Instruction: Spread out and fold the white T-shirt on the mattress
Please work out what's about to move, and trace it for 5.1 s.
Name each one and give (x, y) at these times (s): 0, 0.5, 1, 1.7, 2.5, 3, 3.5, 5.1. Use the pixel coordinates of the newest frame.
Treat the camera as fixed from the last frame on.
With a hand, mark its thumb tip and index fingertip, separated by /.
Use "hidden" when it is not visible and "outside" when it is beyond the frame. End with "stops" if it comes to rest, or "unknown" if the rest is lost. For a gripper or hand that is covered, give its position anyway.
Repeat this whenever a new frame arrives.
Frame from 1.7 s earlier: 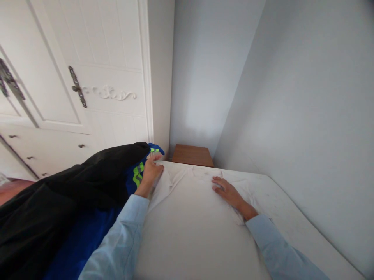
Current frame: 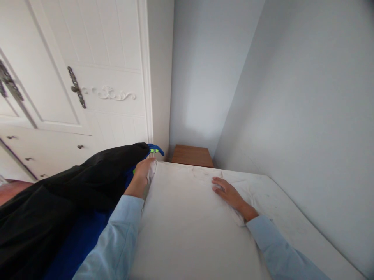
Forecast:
white T-shirt: (196, 238) (195, 238) (197, 239) (198, 238) (199, 240) (196, 241) (197, 244) (202, 247)

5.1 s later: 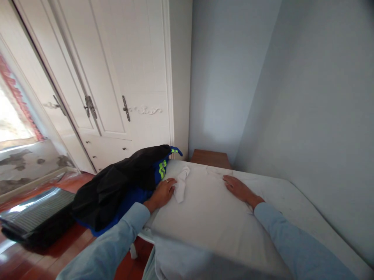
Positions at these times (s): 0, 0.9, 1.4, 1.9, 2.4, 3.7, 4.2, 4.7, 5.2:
white T-shirt: (210, 227) (204, 221) (203, 222) stops
right hand: (225, 184)/(221, 179) (190, 171)/(189, 172) (184, 170)/(184, 165) (180, 174)/(182, 171) (181, 167)/(184, 167) (182, 164)/(188, 167) (190, 180)/(191, 173) (200, 170)/(198, 167) (187, 167)/(186, 168)

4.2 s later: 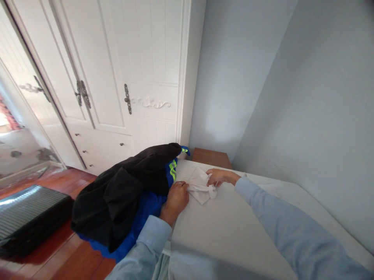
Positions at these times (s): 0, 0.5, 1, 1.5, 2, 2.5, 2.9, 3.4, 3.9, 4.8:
right hand: (206, 183)/(204, 175) (213, 172)/(210, 168) (198, 168)/(197, 169) (201, 174)/(197, 167) (213, 183)/(216, 185) (215, 184)/(214, 190) (202, 193)/(209, 196) (208, 195)/(210, 196) (227, 176)/(229, 183) (213, 185)/(211, 174)

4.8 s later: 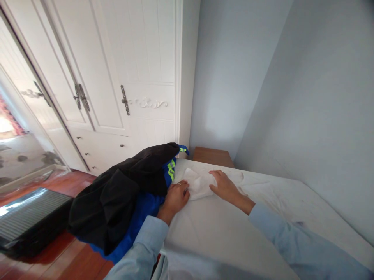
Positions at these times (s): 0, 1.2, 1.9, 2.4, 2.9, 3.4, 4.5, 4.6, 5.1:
white T-shirt: (221, 235) (222, 237) (224, 239) (226, 237) (229, 236) (235, 235) (239, 241) stops
left hand: (187, 191)/(190, 185) (189, 189)/(192, 187) (183, 190)/(189, 185) (182, 190)/(190, 184) (191, 186)/(192, 180) (209, 188)/(205, 174) (207, 203)/(202, 187) (207, 202)/(201, 186) (207, 202)/(206, 193)
right hand: (212, 184)/(209, 173) (212, 190)/(214, 187) (211, 188)/(209, 182) (220, 190)/(217, 181) (250, 186)/(248, 181) (243, 183)/(241, 176) (222, 190)/(214, 183) (221, 188)/(213, 184) (221, 184)/(220, 186)

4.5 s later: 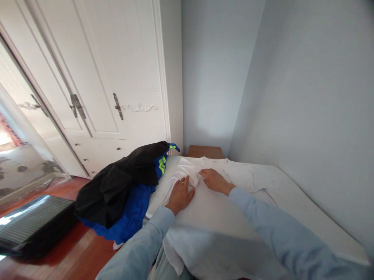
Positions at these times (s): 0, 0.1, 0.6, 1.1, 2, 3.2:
left hand: (192, 189)/(188, 177) (192, 189)/(187, 177) (192, 189)/(192, 182) (192, 189)/(192, 178) (190, 189)/(195, 185) (190, 189)/(195, 187)
right hand: (205, 179)/(199, 174) (205, 177)/(199, 175) (205, 174)/(205, 176) (208, 175)/(205, 175) (210, 175)/(202, 172) (232, 202)/(227, 199)

